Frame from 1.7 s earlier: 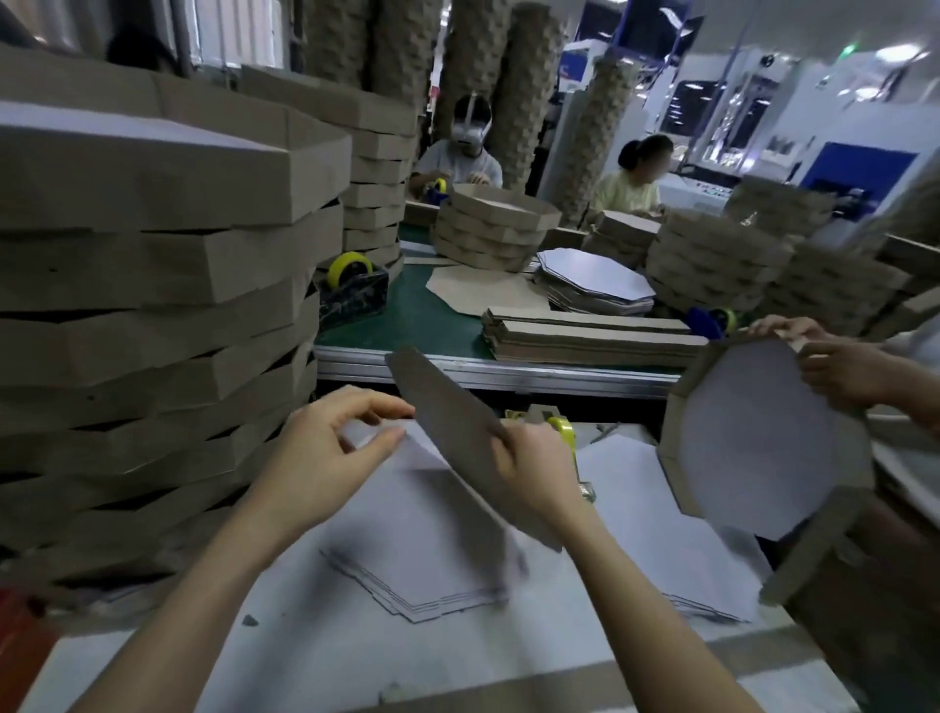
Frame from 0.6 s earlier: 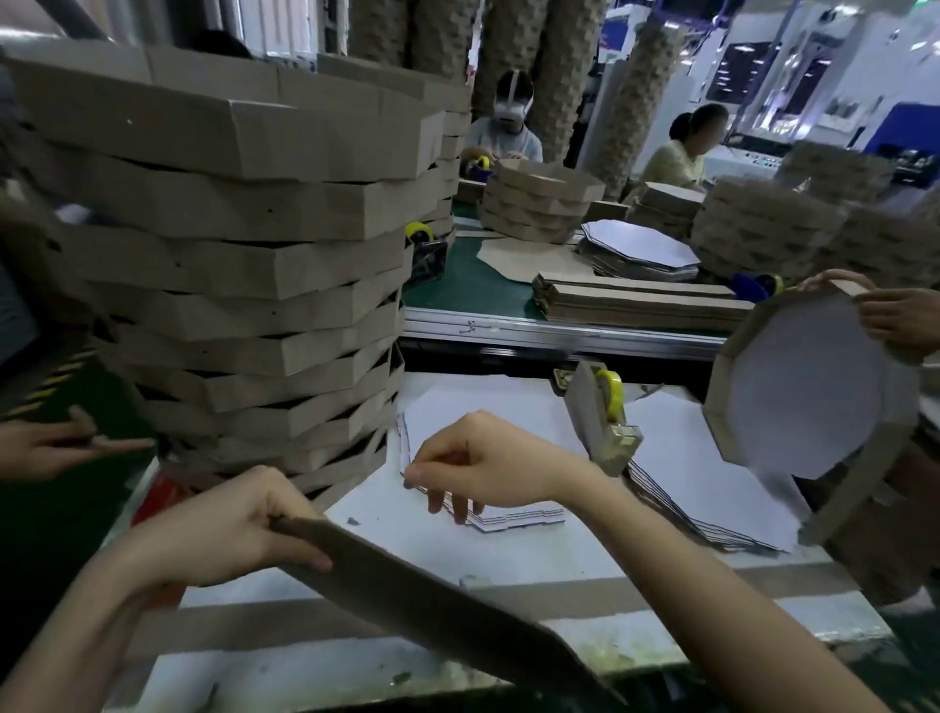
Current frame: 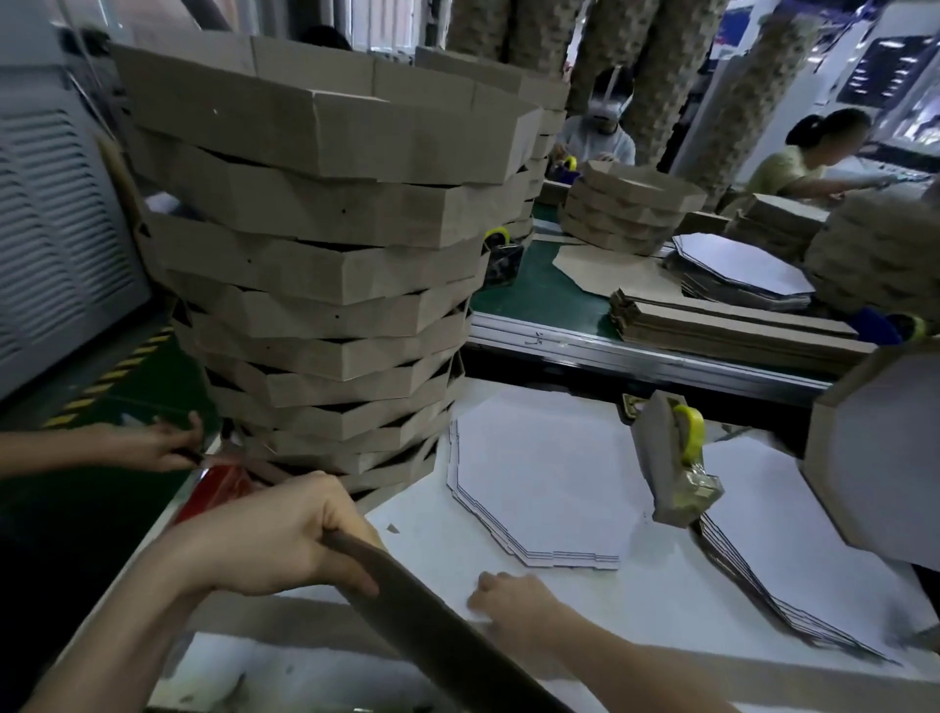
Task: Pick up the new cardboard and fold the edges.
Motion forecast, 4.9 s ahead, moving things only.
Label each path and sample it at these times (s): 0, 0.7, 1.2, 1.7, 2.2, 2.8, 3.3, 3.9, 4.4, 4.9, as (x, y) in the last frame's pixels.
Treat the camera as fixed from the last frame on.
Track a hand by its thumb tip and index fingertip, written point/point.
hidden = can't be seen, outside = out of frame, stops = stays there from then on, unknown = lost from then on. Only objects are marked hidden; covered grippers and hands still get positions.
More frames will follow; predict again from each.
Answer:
polygonal cardboard panel: (448, 647) (433, 615) (439, 579) (506, 558) (574, 551) (559, 523) (582, 549) (539, 529) (519, 540) (529, 547)
long creased cardboard strip: (543, 654) (569, 606) (555, 589) (625, 540) (722, 482) (765, 538) (633, 450) (687, 450) (678, 509) (699, 528)
left hand: (390, 585)/(402, 585) (399, 558)/(412, 568) (409, 533)/(414, 543) (456, 497)/(443, 505) (589, 496)/(642, 438) (568, 458)/(574, 325) (600, 481)/(629, 369) (505, 474)/(509, 397) (450, 493)/(458, 475) (461, 499)/(472, 477)
right hand: (477, 642)/(479, 607) (494, 607)/(502, 564) (467, 592)/(460, 536) (510, 476)/(514, 487) (649, 365)/(662, 406) (703, 411)/(730, 453) (600, 338)/(577, 370) (629, 349)/(618, 383) (570, 414)/(589, 439) (558, 418)/(580, 444)

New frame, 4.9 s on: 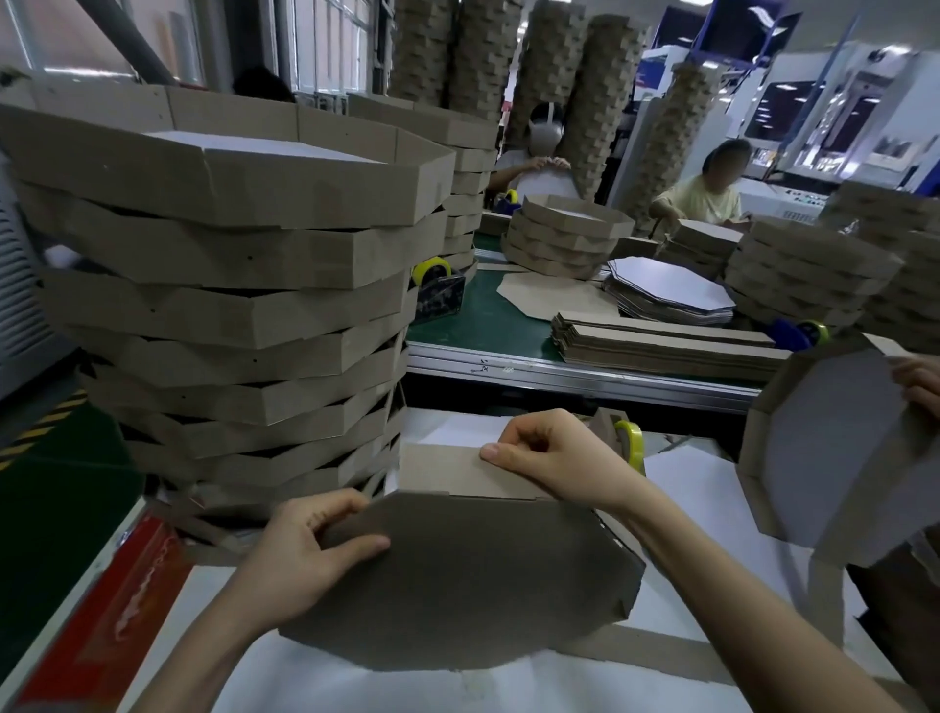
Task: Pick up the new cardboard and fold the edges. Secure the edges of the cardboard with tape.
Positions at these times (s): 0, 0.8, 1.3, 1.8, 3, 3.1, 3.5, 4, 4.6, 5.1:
polygonal cardboard panel: (458, 582) (483, 577) (525, 544) (537, 524) (518, 525) (518, 525) (517, 528) (482, 551) (457, 587) (443, 590)
long creased cardboard strip: (624, 544) (634, 535) (650, 504) (652, 486) (626, 476) (625, 477) (632, 483) (612, 491) (597, 484) (601, 511)
piece of clear tape: hidden hidden hidden hidden (645, 505) (647, 505) (624, 511) (555, 405) (479, 452) (479, 484)
left hand: (389, 539)/(398, 516) (505, 504)/(518, 478) (546, 470)/(554, 451) (555, 455)/(562, 438) (519, 452)/(527, 433) (521, 453)/(528, 434) (523, 456)/(532, 434) (473, 470)/(497, 442) (464, 473)/(462, 431) (453, 474)/(499, 446)
right hand: (482, 447)/(505, 472) (553, 396)/(544, 404) (634, 489)/(632, 491) (630, 473)/(633, 487) (648, 514)/(644, 519) (647, 515)/(642, 517) (617, 519)/(612, 525) (570, 404)/(555, 400) (514, 464)/(482, 455) (515, 513)/(479, 494)

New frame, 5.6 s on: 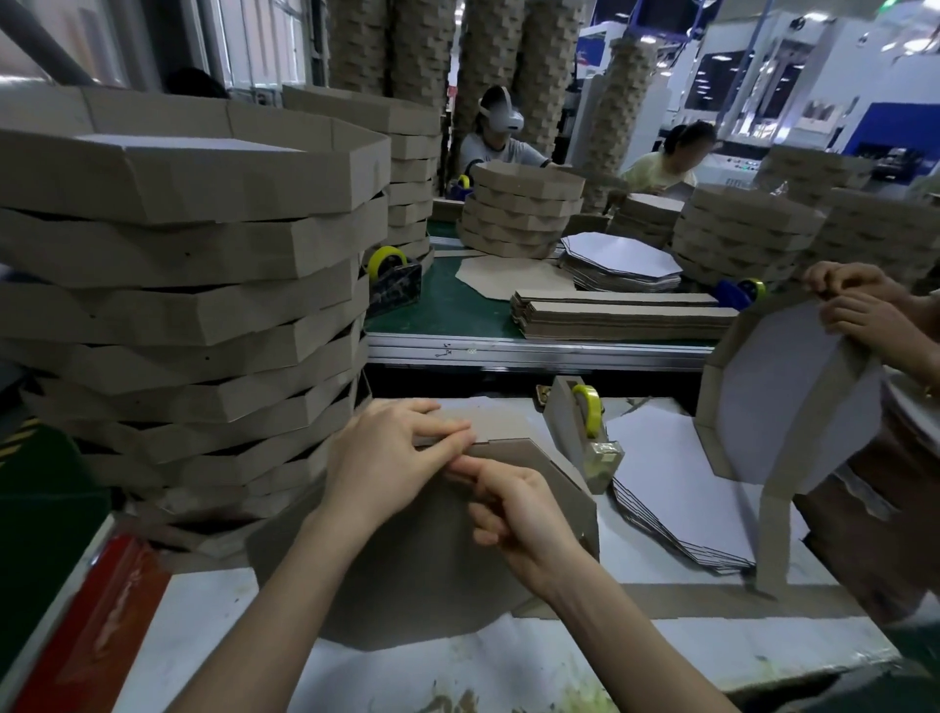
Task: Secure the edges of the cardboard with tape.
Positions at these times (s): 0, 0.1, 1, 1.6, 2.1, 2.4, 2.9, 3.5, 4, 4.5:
polygonal cardboard panel: (423, 544) (424, 543) (424, 542) (464, 534) (448, 544) (459, 534) (489, 498) (483, 484) (479, 485) (475, 494)
long creased cardboard strip: (561, 463) (562, 461) (583, 509) (616, 572) (606, 568) (609, 559) (619, 519) (613, 497) (625, 504) (624, 517)
piece of clear tape: hidden hidden hidden hidden hidden hidden hidden hidden (613, 456) (580, 398)
left hand: (473, 432)/(470, 419) (472, 432)/(469, 420) (547, 460)/(526, 354) (499, 460)/(482, 389) (473, 475)/(469, 432) (481, 462)/(484, 437) (487, 436)/(495, 414) (474, 425)/(478, 405) (474, 427)/(475, 408) (471, 421)/(485, 402)
right hand: (469, 485)/(437, 461) (466, 499)/(432, 488) (537, 427)/(515, 428) (516, 411)/(517, 430) (466, 433)/(470, 441) (543, 378)/(529, 368) (597, 443)/(596, 446) (603, 430)/(602, 442) (611, 471)/(606, 473) (564, 421)/(572, 397)

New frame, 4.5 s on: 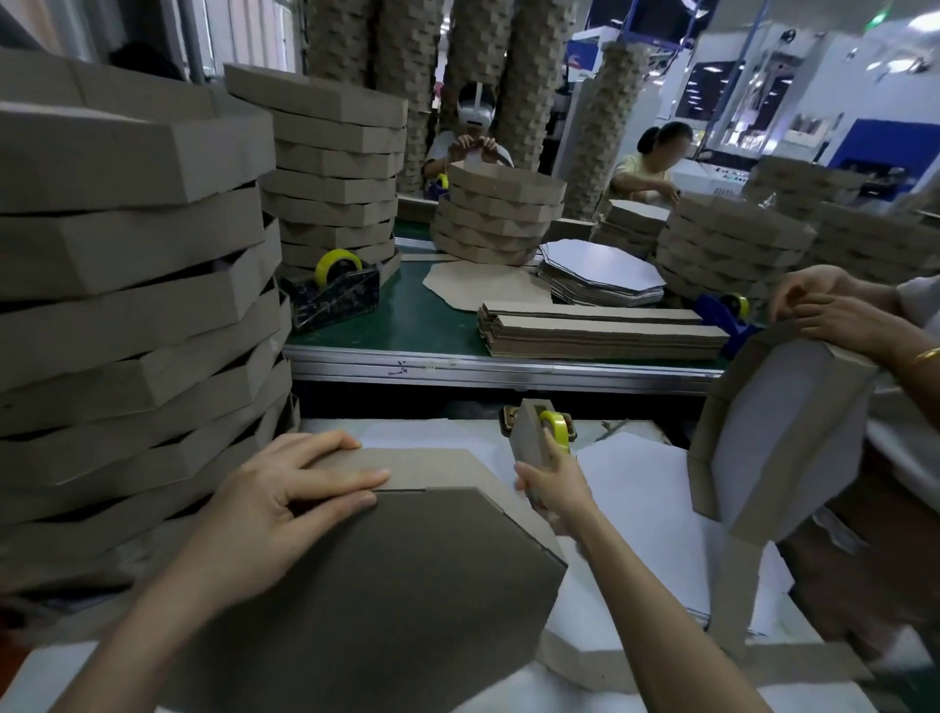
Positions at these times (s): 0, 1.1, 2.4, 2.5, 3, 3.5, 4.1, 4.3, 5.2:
polygonal cardboard panel: (360, 610) outside (349, 694) (354, 689) (354, 670) (349, 664) (352, 657) (343, 658) (351, 655)
long creased cardboard strip: (561, 650) outside outside outside outside outside (565, 708) outside (542, 565)
piece of clear tape: (540, 435) (372, 570) (420, 536) (422, 533) (418, 520) hidden hidden hidden hidden
left hand: (366, 501)/(391, 470) (344, 587)/(390, 522) (393, 572)/(409, 543) (399, 570)/(405, 534) (393, 572)/(398, 488) (416, 583)/(415, 452) (366, 574)/(413, 458) (355, 565)/(415, 452) (350, 556)/(414, 451)
right hand: (521, 462)/(532, 434) (435, 592)/(379, 574) (435, 482)/(422, 507) (438, 482)/(426, 506) (439, 477)/(412, 481) (437, 477)/(412, 482) (439, 477)/(414, 480) (424, 481)/(431, 460) (376, 529)/(399, 533)

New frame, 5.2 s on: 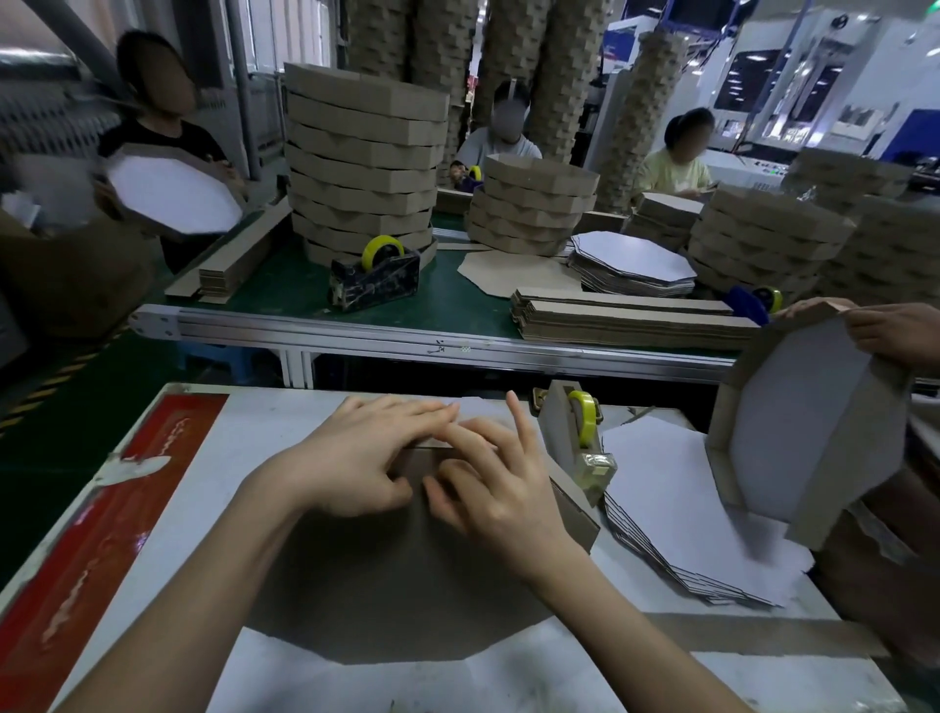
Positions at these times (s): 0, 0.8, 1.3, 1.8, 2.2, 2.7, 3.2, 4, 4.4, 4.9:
long creased cardboard strip: (576, 494) (575, 494) (563, 481) (562, 480) (563, 484) (566, 483) (574, 491) (573, 491) (562, 481) (574, 492)
left hand: (413, 480)/(467, 397) (412, 479)/(466, 397) (406, 478)/(456, 393) (410, 481)/(455, 396) (410, 482)/(456, 396) (410, 484)/(455, 395) (409, 482)/(453, 393) (434, 447)/(456, 392) (452, 453)/(458, 396) (421, 489)/(458, 396)
right hand: (436, 458)/(454, 463) (437, 464)/(453, 467) (442, 473)/(441, 473) (407, 483)/(408, 482) (428, 474)/(448, 460) (445, 453)/(447, 452) (447, 460)/(448, 452) (440, 456)/(452, 460) (434, 497)/(446, 495) (425, 485)/(466, 452)

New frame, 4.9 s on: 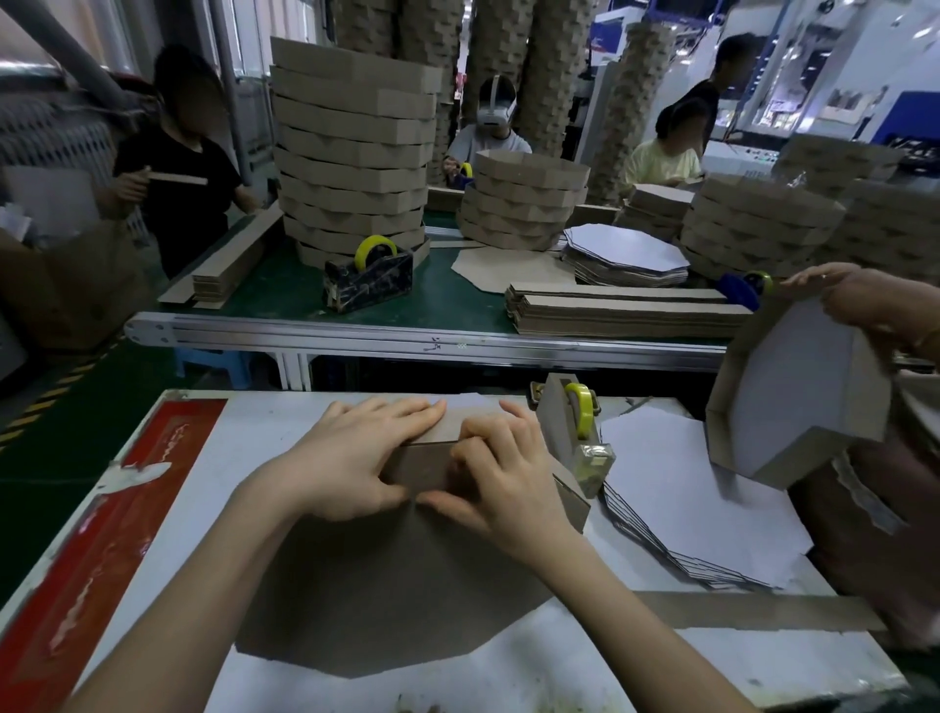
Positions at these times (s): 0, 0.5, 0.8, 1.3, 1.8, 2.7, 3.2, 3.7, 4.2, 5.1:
long creased cardboard strip: (570, 481) (568, 479) (564, 479) (581, 589) (553, 464) (581, 589) (584, 594) (583, 596) (583, 596) (574, 597)
piece of clear tape: hidden hidden (443, 451) (467, 425) (425, 606) (499, 410) (497, 401) (488, 398) (476, 398) (448, 425)
left hand: (419, 483)/(453, 391) (410, 475)/(451, 391) (438, 444)/(450, 387) (435, 445)/(442, 383) (433, 441)/(450, 388) (438, 450)/(467, 405) (440, 453)/(470, 407) (439, 452)/(467, 409) (437, 452)/(467, 405) (443, 450)/(422, 347)
right hand: (423, 479)/(462, 445) (433, 453)/(443, 453) (456, 440)/(456, 447) (490, 414)/(482, 422) (433, 565)/(441, 567) (517, 412)/(501, 415) (513, 393)/(504, 395) (501, 392)/(506, 397) (509, 395)/(497, 381) (461, 391)/(446, 382)

